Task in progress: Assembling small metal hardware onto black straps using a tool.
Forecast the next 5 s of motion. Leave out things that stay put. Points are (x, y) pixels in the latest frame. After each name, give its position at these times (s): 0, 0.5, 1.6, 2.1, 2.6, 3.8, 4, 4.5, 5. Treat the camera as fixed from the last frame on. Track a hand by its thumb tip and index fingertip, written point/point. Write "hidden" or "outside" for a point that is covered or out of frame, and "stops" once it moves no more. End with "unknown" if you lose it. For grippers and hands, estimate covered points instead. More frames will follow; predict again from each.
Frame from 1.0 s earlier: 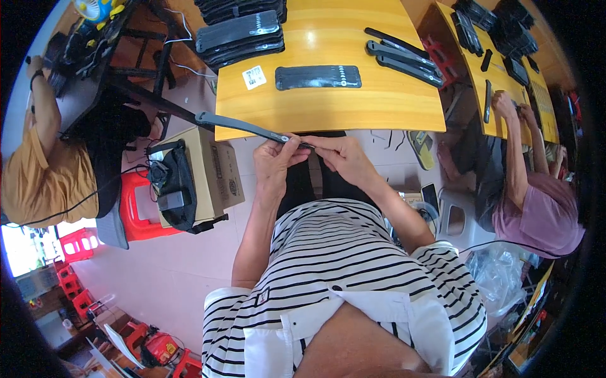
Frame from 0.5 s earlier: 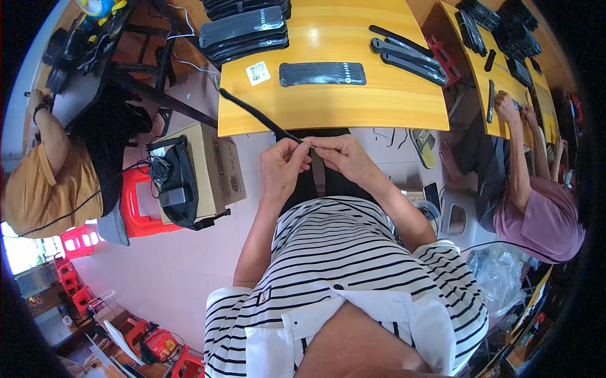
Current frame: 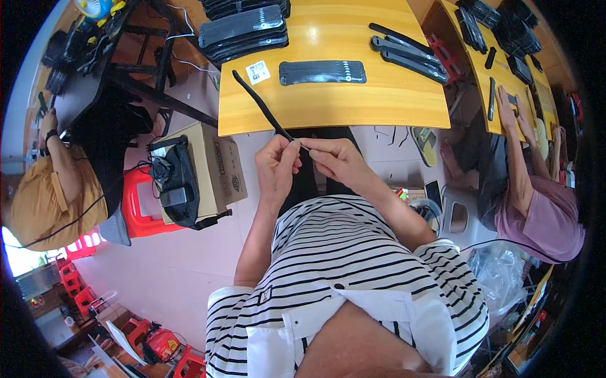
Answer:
black strap with white logo: (268, 114) (278, 120) (322, 116) (338, 129) (275, 156) (240, 103) stops
black strap with white logo: (268, 114) (278, 120) (322, 117) (366, 107) (469, 56) (344, 106) (318, 124) (324, 125) (329, 118)
yellow-handled pointed tool: hidden hidden hidden (379, 138) (477, 85) hidden hidden (395, 150) (396, 133)
left hand: (296, 142)/(295, 156) (298, 162)/(294, 177) (318, 151)/(316, 168) (316, 137)/(314, 161) (230, 183)/(232, 203) (298, 131)/(319, 135) (292, 113)/(307, 111) (294, 119)/(305, 115) (288, 116)/(290, 113)
right hand: (311, 154)/(298, 143) (304, 175)/(308, 166) (325, 158)/(332, 161) (388, 97)/(394, 113) (495, 76)/(493, 82) (406, 128)/(401, 119) (381, 142)/(374, 127) (380, 127)/(372, 120) (380, 112)/(378, 116)

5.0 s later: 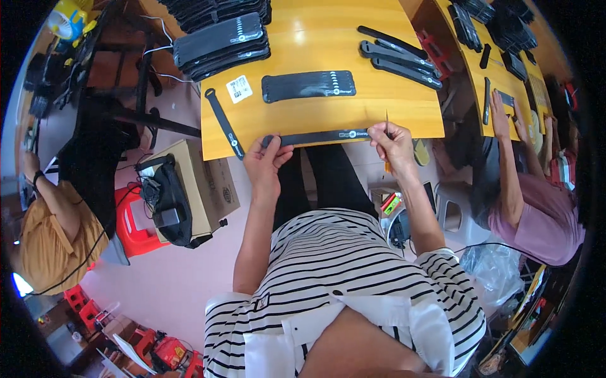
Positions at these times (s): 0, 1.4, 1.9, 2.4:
black strap with white logo: (317, 137) (307, 98) stops
yellow-handled pointed tool: (387, 149) (367, 90) stops
left hand: (274, 138)/(276, 133) (266, 97)/(263, 101) stops
right hand: (370, 128)/(369, 131) (351, 94)/(354, 100) stops

